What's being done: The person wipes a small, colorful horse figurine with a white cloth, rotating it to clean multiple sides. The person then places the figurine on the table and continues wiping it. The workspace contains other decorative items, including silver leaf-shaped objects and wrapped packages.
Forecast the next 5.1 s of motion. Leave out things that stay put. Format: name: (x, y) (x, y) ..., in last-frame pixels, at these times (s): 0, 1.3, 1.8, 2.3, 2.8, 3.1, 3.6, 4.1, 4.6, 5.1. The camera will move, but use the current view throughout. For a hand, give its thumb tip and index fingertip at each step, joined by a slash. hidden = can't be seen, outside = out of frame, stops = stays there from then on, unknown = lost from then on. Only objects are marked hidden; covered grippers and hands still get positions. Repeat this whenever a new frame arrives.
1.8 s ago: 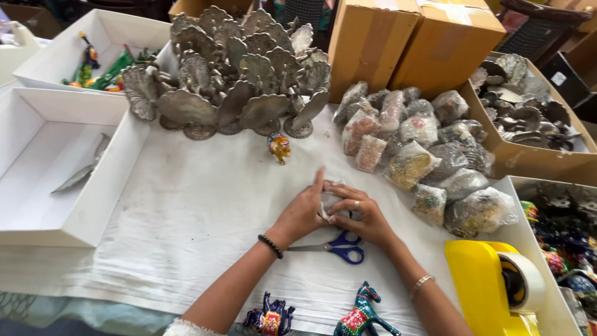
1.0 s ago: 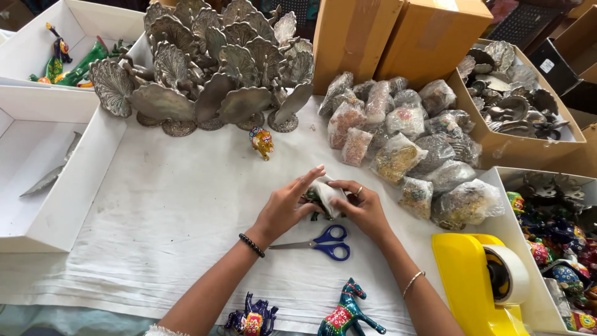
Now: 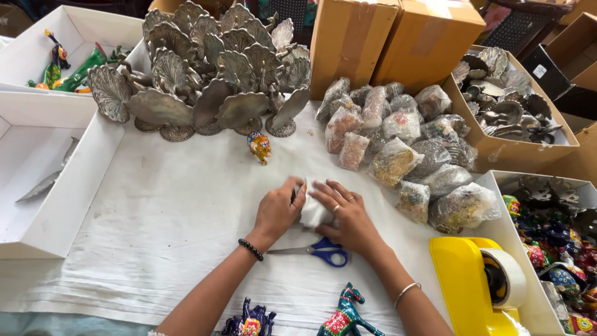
green painted animal figurine: (297, 197) (341, 208) (320, 205) (317, 206) (318, 200) (316, 202) (318, 206) (327, 206) (319, 215) (318, 206)
white wiping cloth: (313, 209) (358, 180) (355, 179) (333, 198) (337, 202) (345, 193) (328, 211) (349, 199) (331, 206) (327, 199)
left hand: (304, 188)/(301, 186) (331, 225)/(325, 185) (322, 228)/(324, 174) (319, 223)/(325, 175) (316, 217)/(325, 177) (317, 217)/(310, 188) (316, 215)/(314, 200) (315, 219)/(312, 211) (318, 223)/(311, 195) (310, 213)/(312, 198)
right hand: (320, 224)/(314, 195) (363, 185)/(371, 169) (358, 195)/(365, 166) (334, 204)/(332, 195) (349, 203)/(335, 192) (352, 200)/(345, 186) (334, 216)/(331, 209) (351, 190)/(351, 185) (331, 218)/(326, 193) (318, 230)/(322, 187)

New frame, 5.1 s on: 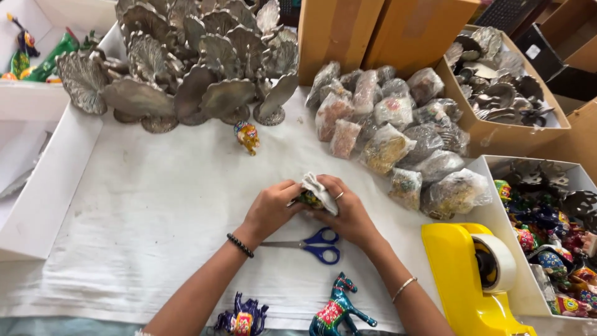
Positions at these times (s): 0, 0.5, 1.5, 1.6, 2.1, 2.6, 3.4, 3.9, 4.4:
green painted animal figurine: (311, 198) (320, 186) (312, 193) (314, 193) (315, 195) (321, 189) (320, 190) (299, 195) (307, 190)
white wiping cloth: (319, 190) (345, 179) (330, 187) (339, 187) (334, 193) (313, 207) (345, 179) (318, 197) (330, 192)
left hand: (303, 205)/(304, 190) (323, 208)/(305, 161) (318, 208)/(310, 162) (318, 209)/(314, 166) (319, 210)/(316, 177) (311, 214)/(319, 173) (314, 196)/(314, 171) (298, 176)/(300, 170) (316, 197)/(311, 172)
right hand: (311, 222)/(314, 179) (335, 194)/(329, 176) (327, 192)/(331, 184) (336, 196)/(338, 187) (329, 200)/(327, 190) (317, 213)/(316, 195) (342, 182)/(337, 186) (320, 208)/(314, 188) (327, 195)/(325, 182)

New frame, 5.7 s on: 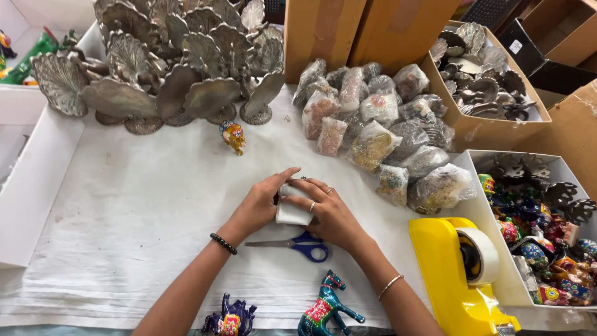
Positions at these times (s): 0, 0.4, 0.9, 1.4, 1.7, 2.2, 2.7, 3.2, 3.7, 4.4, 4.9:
green painted animal figurine: (280, 198) (282, 191) (290, 184) (286, 192) (286, 194) (285, 198) (293, 199) (311, 182) (304, 191) (302, 190) (300, 194)
white wiping cloth: (295, 207) (300, 200) (307, 183) (299, 181) (299, 184) (297, 186) (303, 190) (333, 172) (315, 181) (314, 180) (310, 184)
left hand: (291, 206)/(299, 166) (292, 205)/(295, 173) (297, 189)/(292, 173) (299, 201)/(291, 180) (296, 202)/(288, 185) (295, 198)/(293, 181) (288, 191)/(295, 185) (304, 213)/(294, 190) (291, 194)/(284, 199) (302, 210)/(288, 188) (295, 195)/(274, 200)
right hand: (305, 225)/(285, 199) (302, 220)/(290, 191) (307, 195)/(301, 173) (299, 202)/(295, 171) (297, 203)/(296, 171) (286, 212)/(293, 177) (294, 210)/(298, 180) (318, 183)/(317, 182) (298, 211)/(309, 175) (296, 215)/(307, 169) (296, 212)/(298, 184)

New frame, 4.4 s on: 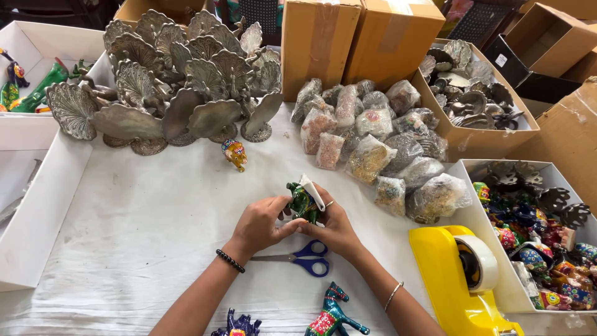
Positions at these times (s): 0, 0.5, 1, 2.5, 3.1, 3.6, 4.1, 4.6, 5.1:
green painted animal figurine: (302, 203) (301, 207) (303, 202) (285, 203) (320, 202) (313, 211) (313, 211) (297, 202) (303, 208)
white wiping cloth: (313, 192) (310, 197) (323, 201) (293, 206) (336, 213) (322, 232) (321, 212) (319, 191) (308, 198)
left hand: (303, 223)/(289, 201) (296, 208)/(276, 214) (308, 226)/(303, 188) (297, 223)/(277, 164) (310, 236)/(310, 190) (302, 224)/(303, 196) (301, 215)/(303, 195) (280, 191)/(277, 208) (287, 198)/(286, 219)
right hand: (298, 227)/(307, 183) (298, 225)/(299, 197) (326, 195)/(315, 201) (290, 255)/(282, 206) (334, 188)/(320, 207) (324, 191)/(317, 217) (323, 190)/(316, 218) (325, 192)/(323, 175) (301, 227)/(301, 195)

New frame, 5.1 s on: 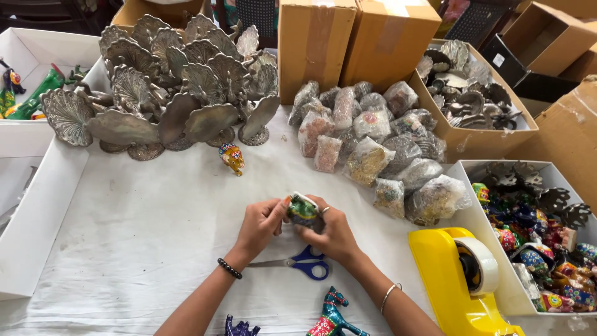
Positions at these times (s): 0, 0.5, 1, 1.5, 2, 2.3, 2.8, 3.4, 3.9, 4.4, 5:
green painted animal figurine: (302, 211) (317, 218) (311, 218) (288, 208) (308, 206) (308, 206) (302, 204) (306, 221) (316, 216) (286, 211) (315, 213)
white wiping cloth: (307, 201) (308, 195) (308, 190) (309, 184) (322, 205) (328, 200) (338, 192) (298, 198) (320, 241) (298, 207) (333, 233)
left hand: (286, 201)/(285, 221) (296, 213)/(301, 196) (294, 213)/(298, 200) (276, 195)/(280, 212) (271, 190)/(285, 205) (298, 212)/(295, 193) (289, 196)/(278, 208) (293, 203)/(297, 212) (307, 220)/(302, 207) (282, 196)/(282, 221) (304, 225)/(302, 209)
right hand: (300, 230)/(300, 198) (326, 213)/(313, 208) (322, 201)/(314, 222) (306, 218)/(318, 186) (305, 223)/(306, 197) (322, 199)/(309, 199) (347, 189)/(347, 169) (301, 240)/(297, 200) (334, 200)/(315, 205) (291, 238)/(286, 207) (323, 195)/(310, 189)

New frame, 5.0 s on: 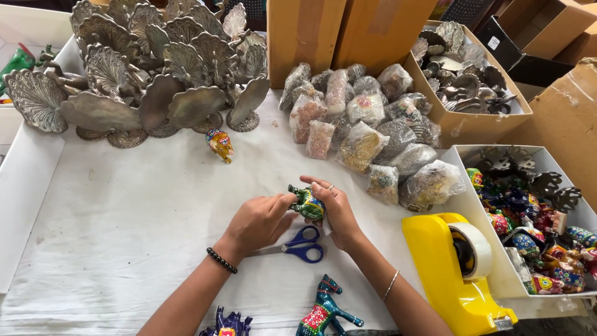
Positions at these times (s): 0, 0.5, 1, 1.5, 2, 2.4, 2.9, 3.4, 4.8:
green painted animal figurine: (307, 203) (309, 205) (279, 205) (296, 217) (298, 211) (305, 207) (292, 205) (278, 202) (280, 205)
white wiping cloth: (326, 224) (325, 223) (287, 197) (294, 202) (310, 195) (323, 229) (313, 224) (285, 197) (290, 198)
left hand: (295, 216)/(293, 199) (295, 215)/(293, 201) (270, 184)/(266, 201) (276, 199)/(278, 220) (250, 182)/(262, 199) (305, 226)/(297, 181) (302, 211)/(296, 193) (267, 178)/(287, 187) (271, 176)/(278, 207)
right hand: (315, 186)/(302, 178) (315, 181)/(294, 192) (298, 212)/(295, 172) (290, 220)/(285, 196) (298, 212)/(294, 195) (316, 182)/(299, 202) (317, 183)/(297, 206) (283, 231)/(284, 185) (280, 226)/(271, 199)

